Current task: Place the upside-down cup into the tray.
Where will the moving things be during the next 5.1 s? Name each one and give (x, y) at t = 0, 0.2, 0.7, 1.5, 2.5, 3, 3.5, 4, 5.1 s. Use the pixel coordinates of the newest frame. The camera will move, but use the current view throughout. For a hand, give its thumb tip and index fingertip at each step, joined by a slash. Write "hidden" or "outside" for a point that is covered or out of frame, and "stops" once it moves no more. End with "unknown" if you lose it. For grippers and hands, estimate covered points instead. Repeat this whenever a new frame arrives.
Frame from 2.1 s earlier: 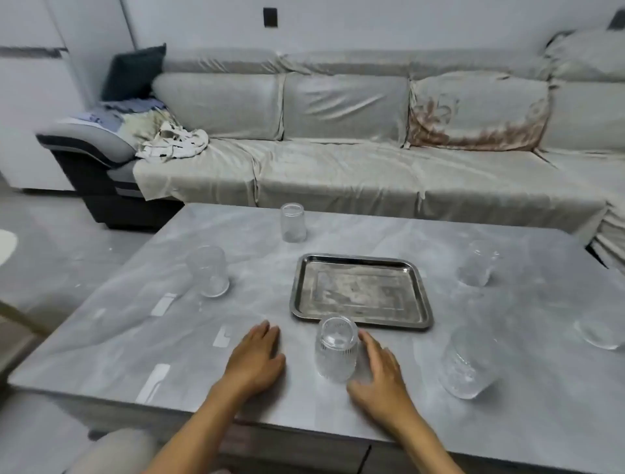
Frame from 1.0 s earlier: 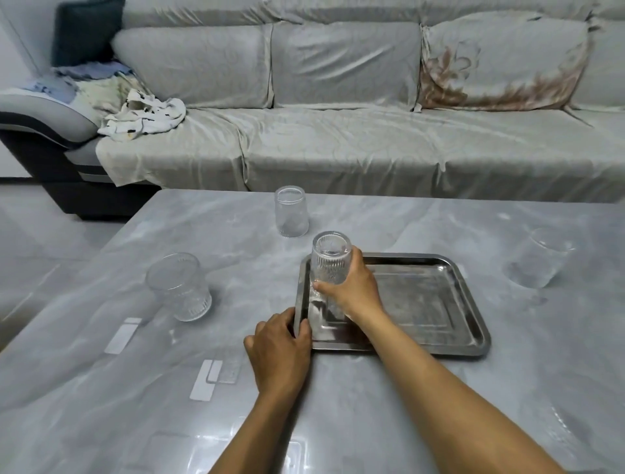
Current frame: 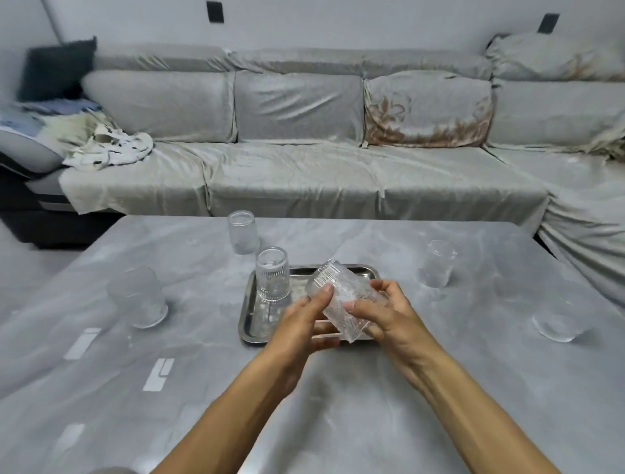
clear ribbed glass cup: (342, 298) (330, 295) (312, 272) (310, 266) stops
clear ribbed glass cup: (438, 263) (438, 263) (438, 263) (440, 262) (347, 271) stops
clear ribbed glass cup: (139, 298) (139, 298) (139, 298) (139, 298) (139, 298) (139, 298) (191, 275) (277, 285) (270, 299)
left hand: (337, 289)/(345, 297) (297, 276)/(301, 278) (247, 309)/(249, 311) (339, 327)/(343, 326) (248, 313)/(247, 306) (182, 275)/(180, 259) (196, 279)/(164, 257) (250, 310)/(243, 292) (376, 326)/(375, 274)
right hand: (339, 315)/(356, 287) (313, 306)/(326, 273) (298, 284)/(323, 257) (425, 264)/(466, 252) (328, 285)/(354, 259) (329, 308)/(354, 277) (259, 325)/(264, 317) (260, 296)/(285, 264) (471, 297)/(499, 259)

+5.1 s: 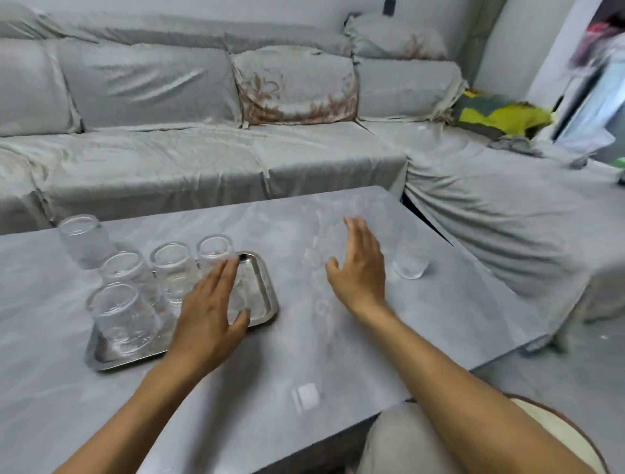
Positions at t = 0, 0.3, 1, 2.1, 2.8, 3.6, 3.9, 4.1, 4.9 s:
clear ribbed glass cup: (414, 254) (418, 264) (172, 286) (185, 302) (173, 302) stops
clear ribbed glass cup: (87, 240) (87, 240) (87, 240) (87, 240) (87, 240) (70, 216) (80, 197) (147, 245) (193, 289)
left hand: (246, 312)/(236, 258) (263, 308)/(257, 267) (187, 303)/(171, 283) (119, 348)/(108, 318) (65, 299)/(44, 275) (90, 223)/(69, 208) (127, 207)/(90, 179) (195, 252)/(165, 212) (100, 339)/(116, 322)
right hand: (333, 260)/(350, 220) (418, 265)/(421, 252) (201, 276)/(206, 272) (166, 328)/(198, 290) (139, 311)/(175, 263) (134, 330)/(151, 283) (167, 283)/(188, 228) (174, 272)/(208, 219) (209, 305)/(231, 267)

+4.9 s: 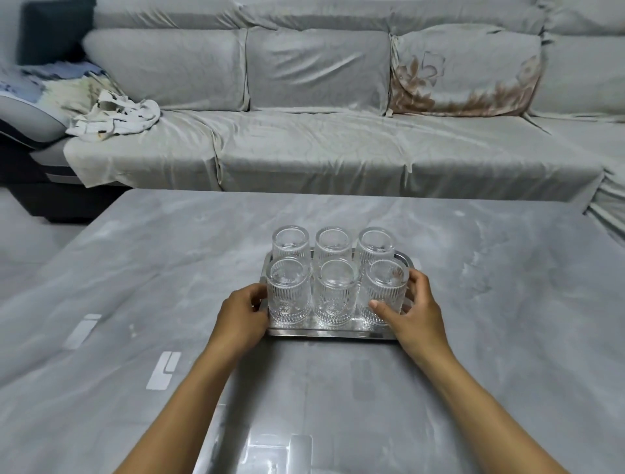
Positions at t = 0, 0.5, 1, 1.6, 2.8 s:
left hand: (266, 305)/(279, 292) (266, 329)/(271, 255) (277, 315)/(285, 248) (330, 299)/(332, 233) (293, 315)/(265, 286)
right hand: (367, 304)/(396, 269) (400, 326)/(395, 251) (393, 325)/(388, 251) (344, 305)/(339, 237) (365, 310)/(375, 300)

